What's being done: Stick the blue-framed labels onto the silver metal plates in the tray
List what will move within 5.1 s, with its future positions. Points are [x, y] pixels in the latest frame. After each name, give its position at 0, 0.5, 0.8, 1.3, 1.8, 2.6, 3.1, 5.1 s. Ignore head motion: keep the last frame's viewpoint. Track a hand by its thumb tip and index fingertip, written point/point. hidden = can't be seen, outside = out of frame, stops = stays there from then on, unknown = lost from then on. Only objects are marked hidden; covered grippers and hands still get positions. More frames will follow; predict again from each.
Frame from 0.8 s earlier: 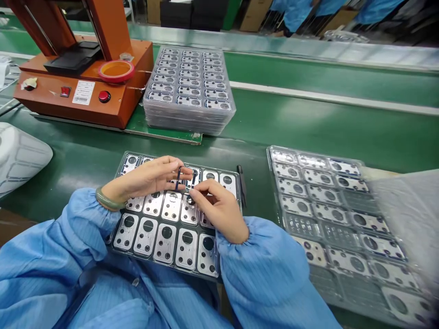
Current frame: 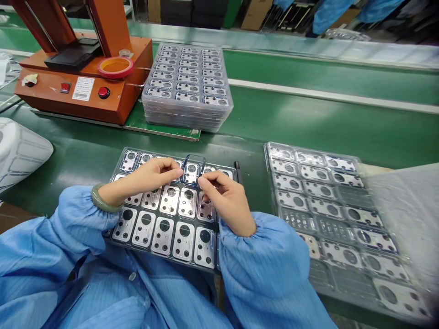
blue-framed label: [193, 172] [209, 174] [213, 173] [211, 179] [212, 180] [214, 180] [213, 180] hidden
left hand: [184, 172]/[178, 178] [196, 180]/[192, 179] [210, 179]/[198, 181] [207, 180]/[200, 186] [208, 181]/[203, 185] [210, 182]/[204, 186] [209, 184]/[204, 185] [209, 169]/[212, 156]
right hand: [199, 178]/[199, 183] [215, 179]/[214, 184] [218, 181]/[218, 186] [219, 181]/[218, 188] [221, 184]/[221, 191] stops

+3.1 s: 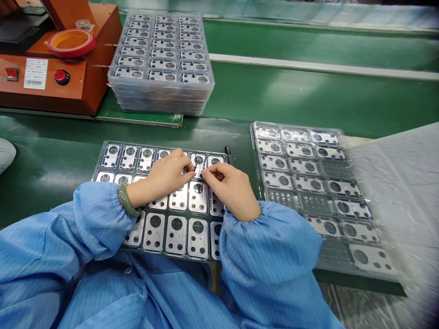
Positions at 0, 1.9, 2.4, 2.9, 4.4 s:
blue-framed label: [198, 167] hidden hidden [207, 150] [203, 157]
silver metal plate: [198, 165] hidden hidden [202, 148] [196, 153]
blue-framed label: hidden outside outside [27, 159] [115, 187]
left hand: [194, 172]/[190, 173] [191, 157]/[194, 142] [25, 133]/outside [27, 163]/[36, 158] [107, 191]/[87, 159]

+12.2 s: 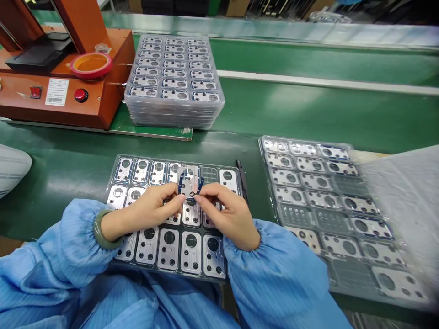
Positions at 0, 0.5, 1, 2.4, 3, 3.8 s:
blue-framed label: [191, 186] [189, 185] [190, 186] [183, 187] [181, 189] [179, 192]
silver metal plate: [191, 181] [189, 181] [189, 183] [183, 186] [181, 188] [179, 191]
left hand: [185, 197]/[178, 208] [183, 191]/[179, 204] [184, 191]/[185, 188] [174, 183]/[181, 180] [173, 183]/[181, 174] [172, 182]/[181, 179]
right hand: [199, 195]/[198, 198] [197, 196]/[196, 201] [197, 197]/[196, 201] [193, 200]/[191, 203] [192, 201]/[190, 203] [189, 205]/[188, 207]

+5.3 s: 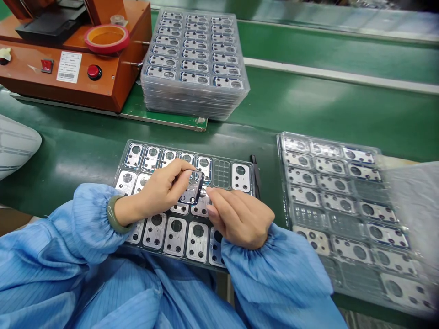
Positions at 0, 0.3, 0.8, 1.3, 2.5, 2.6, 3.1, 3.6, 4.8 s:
blue-framed label: [192, 188] [192, 186] [195, 189] [198, 198] [194, 206] [196, 205] [199, 193] [197, 179] [222, 171]
silver metal plate: [192, 187] [192, 185] [195, 188] [198, 197] [194, 205] [196, 205] [199, 192] [197, 177] [222, 169]
left hand: [188, 173]/[195, 173] [188, 171]/[194, 171] [191, 175]/[197, 173] [197, 179]/[195, 185] [186, 190]/[191, 194] [185, 190]/[194, 193] [198, 175]/[192, 182] [189, 163]/[188, 171] [194, 181]/[201, 181]
right hand: [205, 206]/[201, 194] [210, 194]/[202, 194] [200, 192]/[205, 208] [204, 191]/[210, 209] [197, 201]/[205, 215] [200, 200]/[210, 214] [206, 188]/[208, 201] [202, 194]/[204, 200] [226, 175]/[230, 190]

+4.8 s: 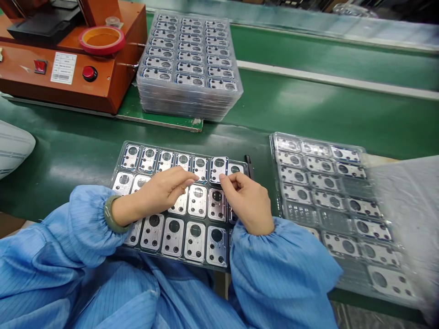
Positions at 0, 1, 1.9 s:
left hand: [191, 181]/[198, 181] [194, 194]/[196, 200] [194, 246]/[219, 210]
right hand: [222, 175]/[225, 189] [197, 196]/[191, 191] [247, 165]/[259, 151]

